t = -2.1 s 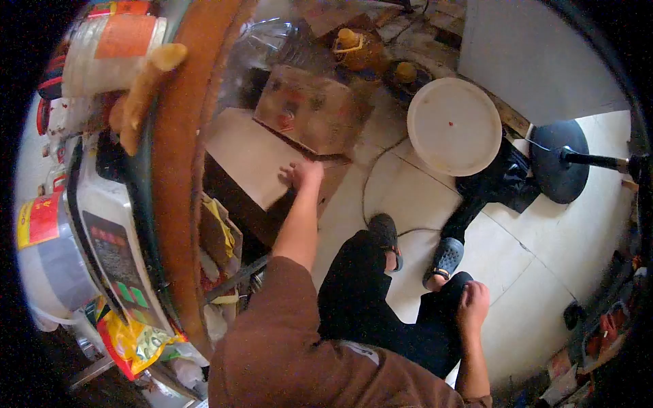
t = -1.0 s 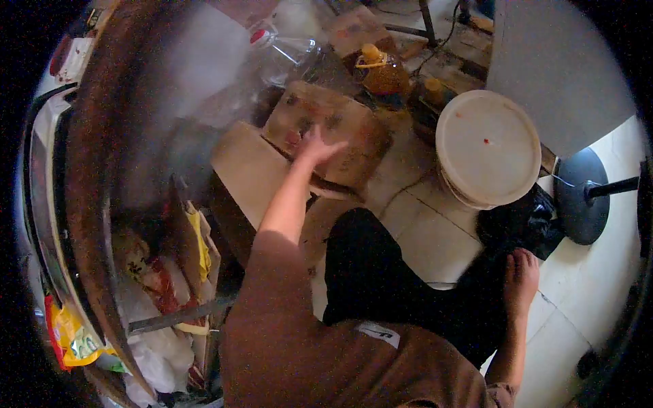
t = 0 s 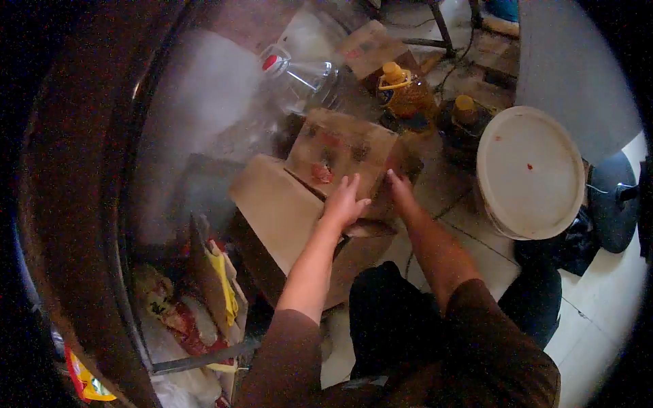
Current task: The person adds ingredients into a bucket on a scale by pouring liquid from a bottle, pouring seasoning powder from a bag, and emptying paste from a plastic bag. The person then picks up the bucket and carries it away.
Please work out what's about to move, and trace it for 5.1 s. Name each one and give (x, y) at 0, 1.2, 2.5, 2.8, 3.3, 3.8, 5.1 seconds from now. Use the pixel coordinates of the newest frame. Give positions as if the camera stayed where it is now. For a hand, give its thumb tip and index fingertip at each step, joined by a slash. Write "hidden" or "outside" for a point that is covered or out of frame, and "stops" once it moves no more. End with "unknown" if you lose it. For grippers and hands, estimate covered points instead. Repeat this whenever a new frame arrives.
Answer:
dark soy sauce bottle with red-orange label: hidden hidden hidden (364, 189) (352, 216) hidden hidden
cardboard box with red print: (349, 161) (348, 165) (344, 169) (342, 168) (322, 165) (354, 192) (354, 192)
left hand: (366, 201)/(355, 172) (344, 202)/(347, 181) (280, 185)/(275, 185) (285, 187)/(280, 186) (288, 181)/(286, 164) outside/(525, 380) unknown
right hand: (391, 169)/(388, 171) (364, 153)/(363, 164) (354, 199)/(350, 184) (352, 185)/(356, 176) (322, 180)/(347, 137) unknown

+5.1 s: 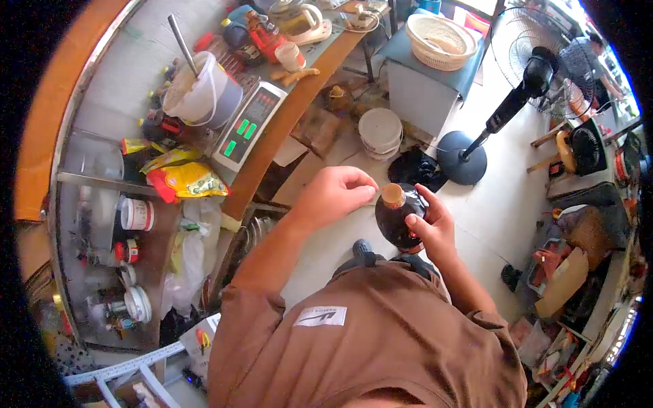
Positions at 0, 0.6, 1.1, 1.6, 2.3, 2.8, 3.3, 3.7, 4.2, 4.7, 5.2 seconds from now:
dark soy sauce bottle with red-orange label: (400, 216) (449, 216) (457, 223) (456, 213) (434, 214) (429, 211) (378, 196) (371, 181) (403, 179) (408, 173) (394, 177)
plain brown cardboard box: (293, 171) (293, 171) (293, 171) (293, 171) (293, 171) (293, 171) (293, 171) (293, 171) (293, 171) (293, 171) (284, 159)
left hand: (370, 189)/(373, 188) (421, 206)/(417, 211) (417, 217)/(411, 215) (384, 216)/(386, 207) (433, 204)/(432, 201) (336, 209)/(335, 212) (320, 174)/(319, 170) (351, 183)/(355, 172) (381, 168)/(370, 161) (351, 159)/(351, 164) (293, 155)/(291, 159)
right hand: (409, 217)/(417, 187) (438, 231)/(447, 196) (443, 237)/(449, 205) (461, 218)/(463, 190) (435, 223)/(438, 196) (427, 213)/(436, 194) (375, 192)/(391, 181) (365, 186)/(377, 169) (387, 183)/(397, 166) (393, 177)/(403, 160) (383, 183)/(398, 175)

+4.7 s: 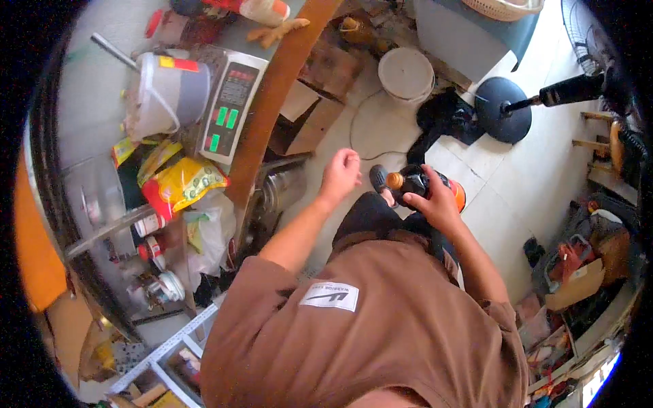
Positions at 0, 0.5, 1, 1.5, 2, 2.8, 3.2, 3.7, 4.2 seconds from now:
dark soy sauce bottle with red-orange label: (428, 190) (416, 159) (386, 138) (399, 138) (418, 149) (427, 179) (407, 186) (402, 163) (398, 165)
plain brown cardboard box: (304, 119) (295, 107) (296, 107) (302, 116) (302, 116) (302, 116) (302, 116) (302, 116) hidden
left hand: (356, 156)/(358, 159) (301, 106)/(301, 111) (309, 99)/(311, 99) (305, 100)/(305, 101) (393, 144)/(400, 127) (397, 181)/(379, 178) (382, 174)/(369, 178) (328, 160)/(328, 168) (282, 140)/(282, 143)
right hand: (408, 197)/(426, 166) (402, 170)/(423, 155) (376, 148)/(395, 138) (391, 147)/(407, 133) (407, 157)/(424, 135) (407, 189)/(423, 154) (388, 187)/(406, 157) (396, 166)/(411, 135) (393, 160)/(414, 136)

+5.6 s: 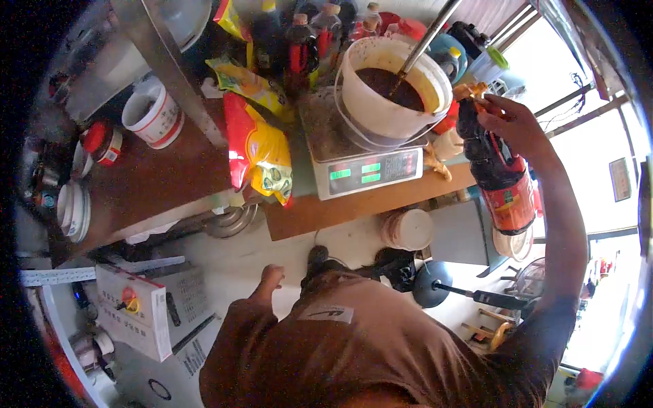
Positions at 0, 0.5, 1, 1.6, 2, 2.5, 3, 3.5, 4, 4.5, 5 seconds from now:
dark soy sauce bottle with red-orange label: (497, 169) (505, 162) (505, 161) (505, 160) (503, 158) (506, 158) (506, 156) (504, 153) (503, 154) (497, 147) (496, 143)
left hand: (283, 268)/(282, 271) (280, 262)/(280, 265) (280, 267)/(276, 273) (283, 274)/(277, 268) (275, 269)/(273, 270) (280, 263)/(275, 268) (281, 266)/(274, 268) (303, 261)/(304, 266) (472, 161)/(476, 173) (488, 130)/(490, 144) (485, 125)/(489, 142)
right hand: (480, 115)/(479, 103) (476, 116)/(476, 101) (473, 117)/(476, 101) (468, 110)/(473, 104) (465, 112)/(471, 97) (469, 111)/(474, 104) (467, 114)/(471, 99) (466, 109)/(469, 100) (462, 104)/(467, 96) (453, 104)/(464, 97) (450, 99)/(463, 97)

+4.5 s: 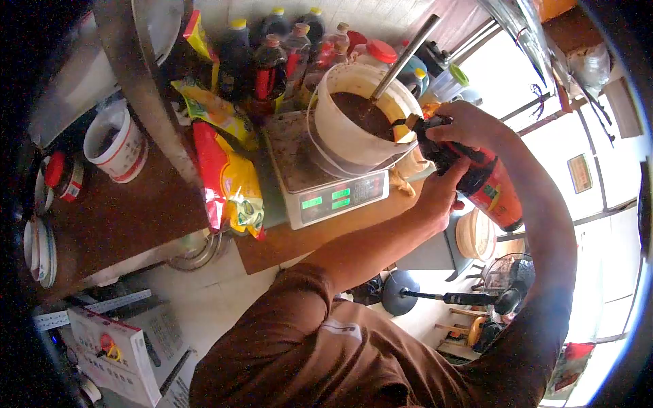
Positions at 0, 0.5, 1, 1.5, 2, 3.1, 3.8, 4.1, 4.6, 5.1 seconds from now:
left hand: (464, 159)/(463, 170) (461, 155)/(462, 168) (463, 160)/(467, 174) (460, 162)/(462, 178) (461, 162)/(463, 179) (457, 170)/(460, 186) (459, 172)/(458, 188) stops
right hand: (432, 137)/(439, 126) (428, 130)/(438, 126) (432, 135)/(437, 126) (434, 139)/(436, 123) (440, 142)/(436, 125) (444, 148)/(441, 128) stops

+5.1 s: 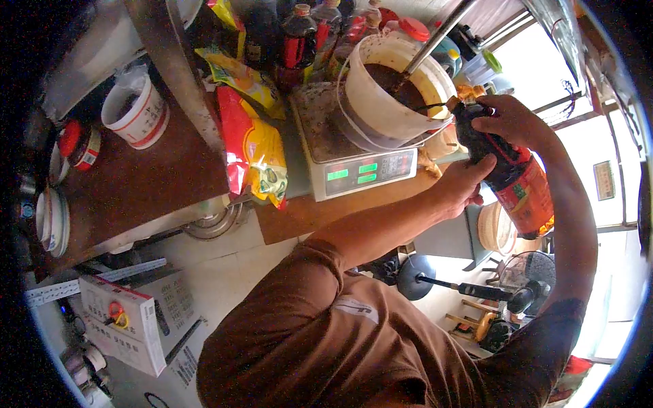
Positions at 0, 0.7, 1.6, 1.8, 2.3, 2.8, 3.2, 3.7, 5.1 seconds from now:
dark soy sauce bottle with red-orange label: (505, 168) (507, 170) (506, 173) (506, 173) (508, 174) (507, 174) (507, 175) (507, 175) (492, 159)
left hand: (491, 155)/(488, 174) (492, 156)/(488, 175) (491, 158)/(488, 177) (492, 157)/(492, 176) (493, 158)/(489, 177) (493, 159)/(493, 176) (494, 158)/(490, 179) (495, 159)/(491, 178) (449, 168)/(448, 177)
right hand: (481, 127)/(477, 110) (480, 127)/(476, 110) (480, 130)/(478, 112) (481, 129)/(479, 110) (480, 130)/(480, 111) (481, 129)/(478, 111) (481, 131)/(479, 111) (481, 131)/(479, 114) (513, 126)/(517, 107)

